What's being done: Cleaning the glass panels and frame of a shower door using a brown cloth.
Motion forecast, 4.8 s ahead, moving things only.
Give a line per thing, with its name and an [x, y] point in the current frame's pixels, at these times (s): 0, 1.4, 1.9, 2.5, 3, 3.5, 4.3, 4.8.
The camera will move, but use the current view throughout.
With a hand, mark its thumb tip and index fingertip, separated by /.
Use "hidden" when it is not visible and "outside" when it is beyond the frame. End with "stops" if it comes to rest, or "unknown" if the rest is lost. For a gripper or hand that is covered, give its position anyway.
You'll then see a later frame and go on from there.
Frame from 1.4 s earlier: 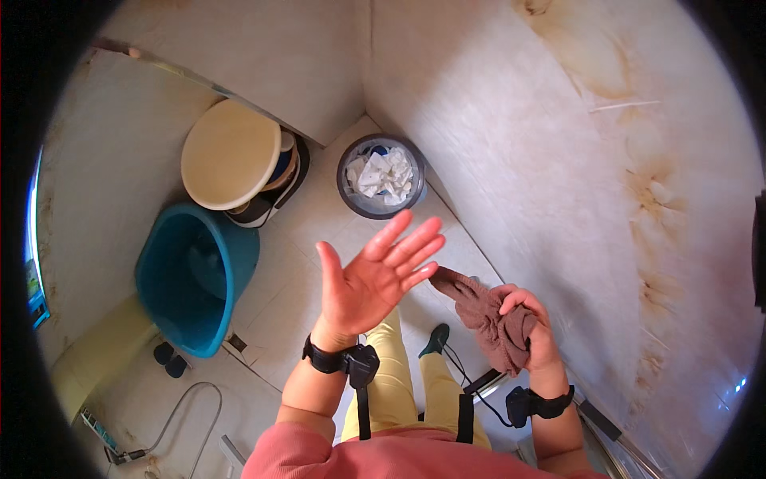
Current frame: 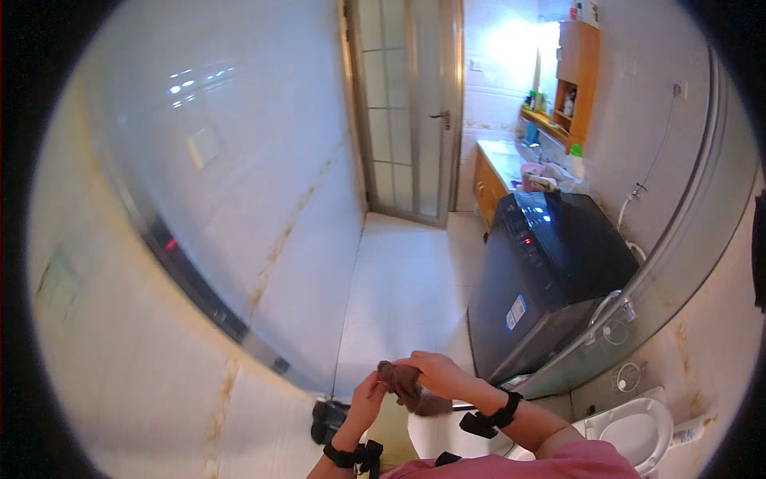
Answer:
brown cloth: [405, 386] [455, 132] [461, 61] [459, 40] [459, 95] [461, 62] [467, 5] [458, 6]
metal-framed frosted glass door: [405, 110] [405, 110] [416, 85] [410, 77] [407, 73] [403, 74] [417, 68] [419, 66]
left hand: [387, 381]/[390, 374] [429, 155]/[428, 152] [454, 126]/[452, 126] [453, 126]/[449, 128] stops
right hand: [415, 374]/[400, 366] [459, 132]/[456, 125] [454, 75]/[455, 65] [453, 37]/[451, 30] [457, 100]/[455, 94] [459, 63]/[465, 56] outside [449, 2]/outside

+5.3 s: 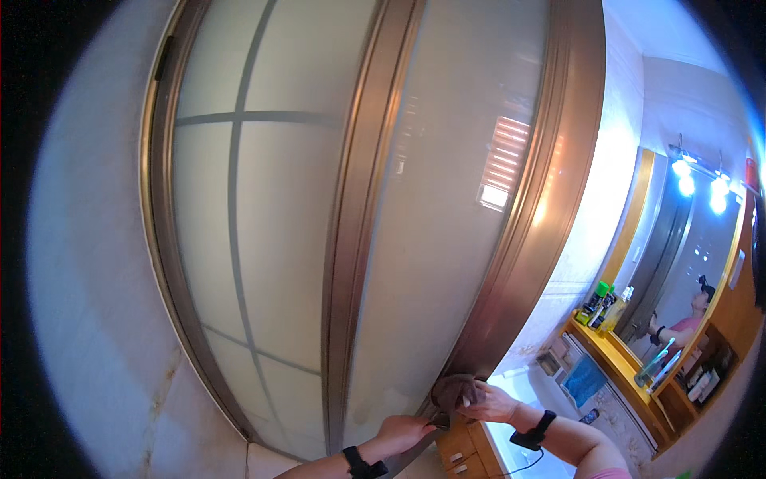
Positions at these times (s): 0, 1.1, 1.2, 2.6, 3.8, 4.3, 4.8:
brown cloth: [456, 393] [377, 159] [362, 247] [563, 149] outside [541, 217] [574, 32]
metal-framed frosted glass door: [359, 192] [365, 207] [359, 212] [348, 252] hidden hidden hidden
right hand: [471, 407]/[459, 401] [399, 172]/[392, 167] [383, 258]/[378, 256] [562, 112]/[557, 74] outside [567, 209]/[558, 180] [587, 57]/[578, 36]

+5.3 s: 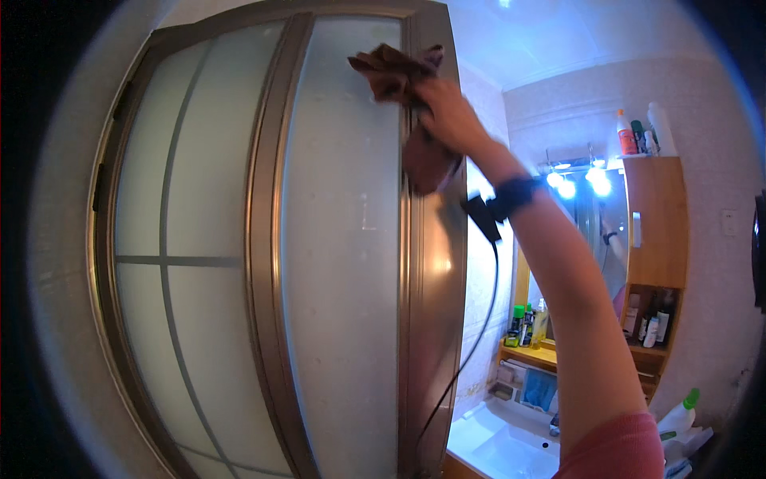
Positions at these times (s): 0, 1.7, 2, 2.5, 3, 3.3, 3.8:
brown cloth: [413, 102] [419, 378] [410, 429] [433, 465] [406, 444] [413, 432] [411, 424]
metal-framed frosted glass door: [266, 299] [243, 376] [256, 400] [248, 393] [238, 390] [252, 390] [252, 381]
left hand: outside outside outside outside outside outside/[380, 475] [382, 475]/[374, 470]
right hand: [428, 122]/[417, 97] [416, 387]/[412, 369] [420, 447]/[409, 434] [434, 453]/[431, 445] [413, 431]/[421, 422] [404, 428]/[419, 422] [399, 417]/[413, 414]

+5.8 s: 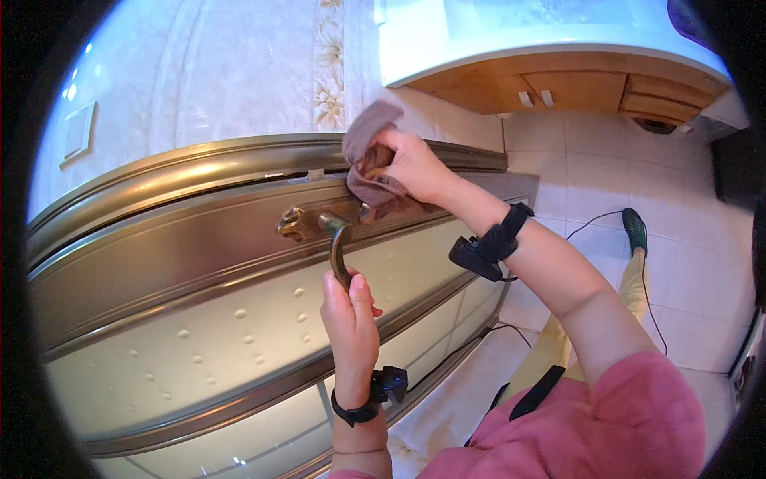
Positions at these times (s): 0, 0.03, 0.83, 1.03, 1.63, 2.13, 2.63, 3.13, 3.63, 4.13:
brown cloth: [373, 168] [370, 160] [436, 180] [435, 213] [365, 233] [455, 209] [426, 179] [412, 172] [481, 176] [398, 166]
metal-framed frosted glass door: [275, 383] [274, 384] [291, 380] [305, 384] [293, 391] [301, 386] [340, 357] [361, 330] [405, 305] [389, 306]
left hand: [358, 273]/[361, 275] [358, 273]/[361, 276] [338, 282]/[326, 260] [340, 282]/[325, 259] [371, 296]/[330, 273] [335, 270]/[326, 256] [338, 278]/[346, 272] [327, 281]/[332, 277] [298, 288]/[307, 281] [286, 270]/[287, 265]
right hand: [363, 178]/[358, 150] [360, 178]/[355, 147] [422, 192]/[429, 168] [398, 236]/[402, 215] [351, 282]/[327, 257] [433, 228]/[434, 211] [418, 184]/[412, 169] [397, 193]/[393, 180] [476, 183]/[474, 173] [377, 194]/[385, 183]

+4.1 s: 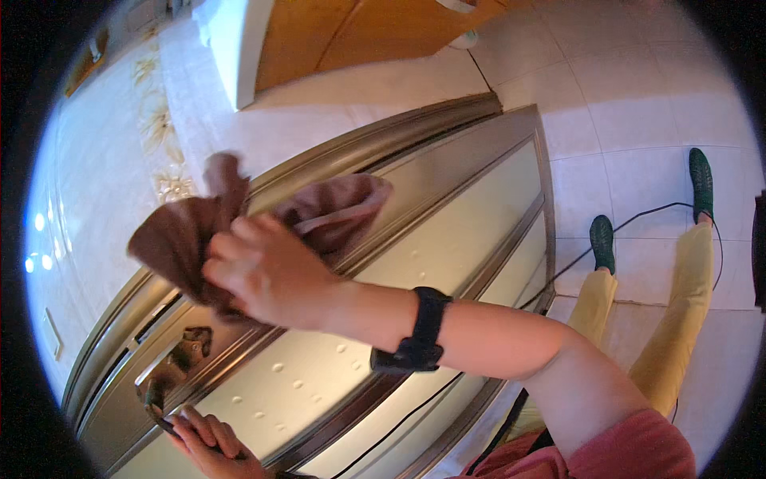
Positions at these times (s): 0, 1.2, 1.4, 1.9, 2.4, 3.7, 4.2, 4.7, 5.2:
brown cloth: [245, 234] [410, 150] [441, 135] [426, 147] [399, 162] [462, 177] [302, 299] [539, 126] [428, 115]
metal-framed frosted glass door: [347, 413] [412, 367] [418, 366] [422, 364] [415, 369] [367, 393] [446, 324] [370, 369] [198, 437]
left hand: [176, 421]/[181, 413] [159, 439]/[186, 451] [159, 440]/[189, 454] [158, 437]/[187, 449] [158, 437]/[186, 450] [161, 427]/[187, 443] [154, 422]/[168, 432] unknown
right hand: [235, 292]/[228, 277] [411, 160]/[397, 156] [424, 144]/[417, 137] [412, 145]/[409, 147] [392, 184]/[383, 156] [423, 229]/[420, 205] [322, 319]/[312, 307] [520, 130]/[524, 121] [447, 152]/[430, 133]

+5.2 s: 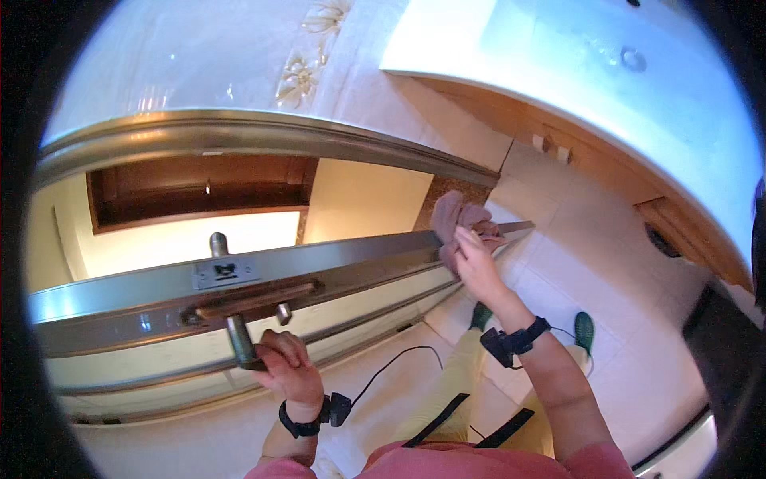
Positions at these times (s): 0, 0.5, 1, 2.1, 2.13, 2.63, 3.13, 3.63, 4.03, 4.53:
brown cloth: [461, 228] [459, 384] outside outside outside outside hidden hidden hidden outside
metal-framed frosted glass door: [257, 365] [303, 423] [331, 464] outside outside outside outside outside outside outside
left hand: [255, 348]/[275, 348] [384, 445]/[379, 444] outside outside outside outside outside stops
right hand: [454, 255]/[453, 235] [463, 406]/[462, 392] outside outside outside outside unknown

